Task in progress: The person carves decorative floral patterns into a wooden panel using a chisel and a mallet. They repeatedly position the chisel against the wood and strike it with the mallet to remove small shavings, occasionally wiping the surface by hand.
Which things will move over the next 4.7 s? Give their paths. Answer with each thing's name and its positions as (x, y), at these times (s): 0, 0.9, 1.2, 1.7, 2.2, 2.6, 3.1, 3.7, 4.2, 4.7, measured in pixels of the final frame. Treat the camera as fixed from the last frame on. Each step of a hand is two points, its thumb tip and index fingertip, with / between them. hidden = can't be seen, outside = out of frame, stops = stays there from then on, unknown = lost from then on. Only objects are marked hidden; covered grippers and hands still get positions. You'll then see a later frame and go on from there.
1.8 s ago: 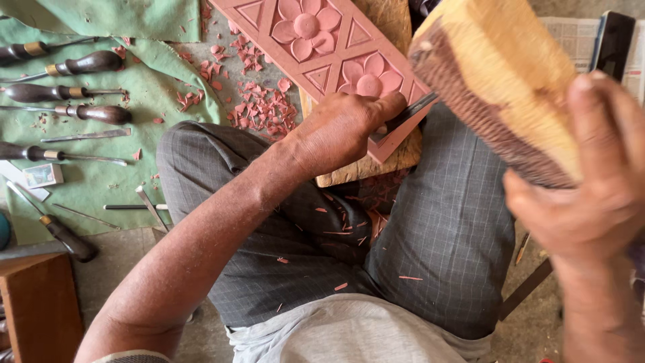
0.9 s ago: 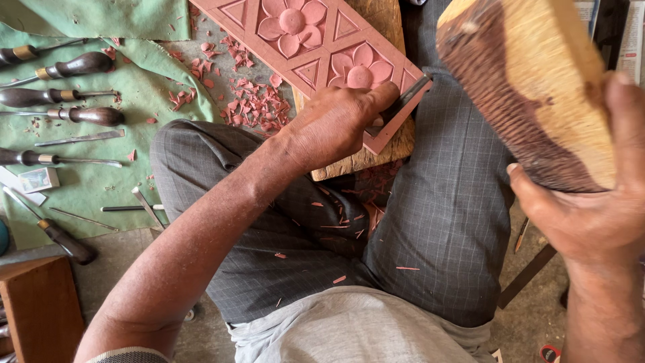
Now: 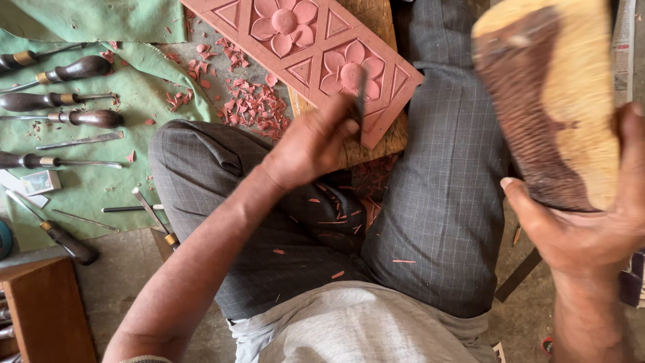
two-tone wooden mallet: (549, 106) (568, 132) (568, 131) (553, 134) (548, 134) (540, 133) (531, 132) (487, 91) (450, 89) (479, 95)
all-metal flat chisel: (360, 101) (371, 100) (376, 95) (380, 94) (376, 92) (380, 94) (382, 101) (374, 116) (390, 128) (375, 112)
left hand: (348, 129)/(358, 109) (352, 115)/(358, 102) (354, 114)/(359, 101) (347, 113)/(361, 97) (351, 113)/(359, 97) (343, 115)/(364, 94) (344, 117)/(368, 92) (343, 127)/(361, 112) (350, 126)/(371, 111) (346, 125)/(362, 106)
right hand: (512, 181)/(612, 120) (503, 204)/(600, 145) (501, 202)/(590, 142) (494, 201)/(573, 139) (491, 202)/(572, 138) (485, 203)/(564, 137) (484, 201)/(566, 137) (495, 155)/(548, 113) (478, 139)/(515, 108) (495, 155)/(553, 108)

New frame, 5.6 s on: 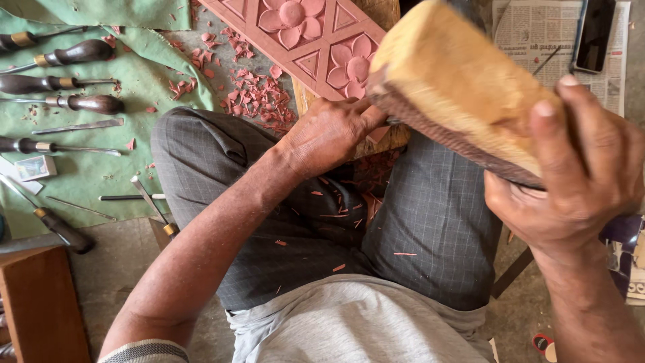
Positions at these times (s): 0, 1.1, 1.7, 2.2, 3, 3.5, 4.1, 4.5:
two-tone wooden mallet: (469, 99) (576, 123) (596, 87) (561, 81) (589, 115) (583, 128) (575, 161) (557, 176)
all-metal flat chisel: hidden (415, 89) (413, 92) (413, 93) (387, 125) (365, 65) (346, 79) (183, 106)
pink carved floral panel: (291, 16) (291, 16) (291, 16) (291, 16) (291, 16) (288, 45) (269, 96) (254, 135)
left hand: (362, 129)/(382, 105) (389, 108)/(399, 91) (377, 111)/(396, 94) (372, 113)/(391, 98) (354, 157)/(359, 147) (368, 87)/(366, 78) (348, 66)/(341, 44) (189, 128)/(185, 125)
right hand: (502, 148)/(542, 114) (501, 194)/(579, 134) (534, 145)/(576, 101) (519, 137)/(601, 69) (539, 184)/(562, 170) (522, 192)/(590, 143) (530, 229)/(568, 183) (534, 249)/(538, 178)

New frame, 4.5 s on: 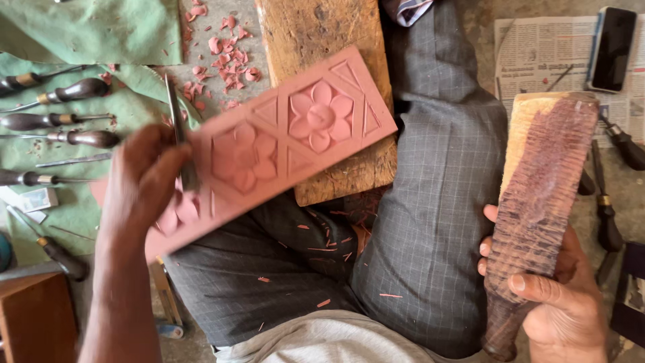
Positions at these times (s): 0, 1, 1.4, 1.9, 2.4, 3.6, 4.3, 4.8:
two-tone wooden mallet: (539, 202) (525, 206) (522, 205) (522, 105) (474, 64) (493, 75) (583, 118) (572, 147)
all-metal flat chisel: (178, 131) (362, 103) (365, 106) (368, 103) (371, 104) (379, 105) (363, 111) (363, 132)
pink carved floral panel: (245, 157) (259, 176) stops
left hand: (183, 151)/(181, 148) (375, 123)/(367, 117) (377, 127)/(364, 125) (377, 125)/(366, 121) (378, 128)/(368, 121) (383, 130)/(375, 116) (379, 145)/(374, 133) (379, 145)/(370, 135)
right hand: (515, 276)/(523, 203) (488, 257)/(519, 212) (483, 250)/(522, 203) (512, 169)/(595, 89) (509, 117)/(511, 29) (521, 129)/(532, 52) (551, 173)/outside (535, 209)/(620, 142)

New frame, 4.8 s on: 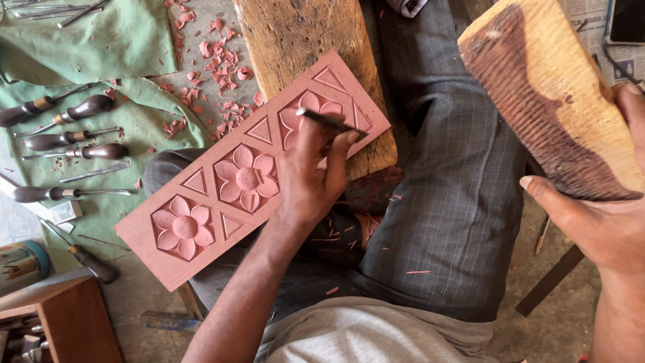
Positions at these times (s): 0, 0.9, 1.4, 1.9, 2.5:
two-tone wooden mallet: (554, 106) (555, 84) (478, 71) (479, 79) (464, 73)
all-metal flat chisel: (331, 123) (368, 121) (369, 119) (361, 121) hidden
left hand: (349, 133)/(338, 125) (357, 139)/(364, 112) (356, 140)/(361, 110) (359, 133)/(358, 129) (359, 137)/(365, 108)
right hand: (527, 179)/(602, 92) (541, 153)/(563, 94) (516, 127)/(557, 77) (513, 133)/(574, 73) (520, 128)/(533, 81)

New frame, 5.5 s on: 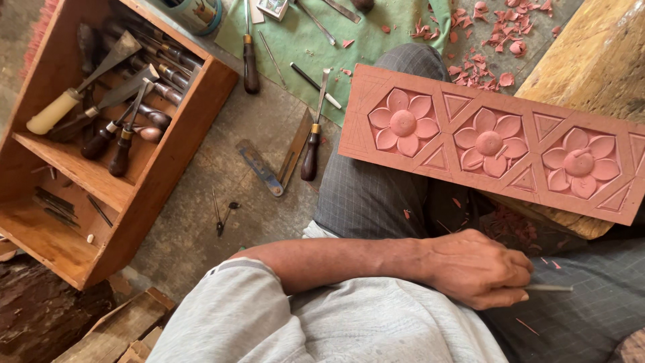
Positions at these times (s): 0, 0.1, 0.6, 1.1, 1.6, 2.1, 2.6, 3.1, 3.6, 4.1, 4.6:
two-tone wooden mallet: hidden (637, 351) outside outside outside outside outside outside outside outside outside
all-metal flat chisel: (542, 288) (543, 285) (487, 218) (500, 268) (588, 276) (509, 236) (562, 240) (622, 285) (640, 300) (605, 342) (519, 256)
left hand: (519, 303)/(503, 289) (519, 302)/(504, 288) (480, 244)/(465, 229) (505, 285)/(491, 266) (569, 285)/(542, 267) (503, 249)/(474, 234) (553, 259)/(527, 244) (606, 296)/(579, 273) (626, 310)/(602, 286) (583, 346)/(566, 323) (516, 279)/(526, 243)

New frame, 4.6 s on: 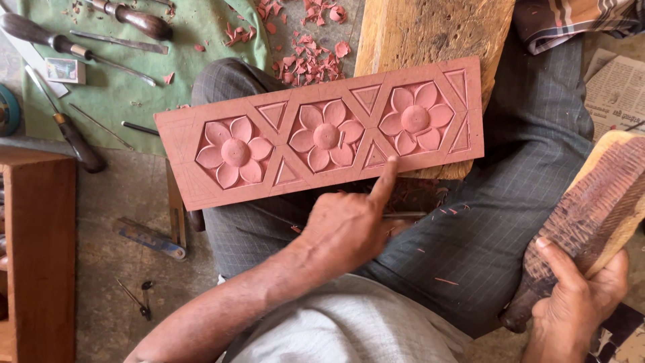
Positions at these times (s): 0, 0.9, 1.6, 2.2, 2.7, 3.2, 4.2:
two-tone wooden mallet: (590, 217) (551, 230) (584, 239) (589, 229) (587, 223) (593, 220) (590, 229)
all-metal flat chisel: (398, 216) (305, 165) (351, 83) (264, 179) (233, 207) (216, 150) (356, 21)
pink carved floral panel: (326, 136) (328, 128) (412, 119) (363, 164) (331, 189) (331, 176) (331, 176)
left hand: (402, 239)/(400, 199) (323, 158)/(311, 164) (381, 107)/(350, 66) (278, 196)/(287, 146) (239, 220)/(249, 187) (211, 168)/(213, 160) (378, 57)/(368, 25)
right hand: (543, 240)/(582, 231) (523, 252)/(538, 227) (540, 254)/(574, 246) (542, 249)/(576, 239) (541, 243)/(578, 235) (542, 243)/(576, 232) (542, 249)/(571, 241)

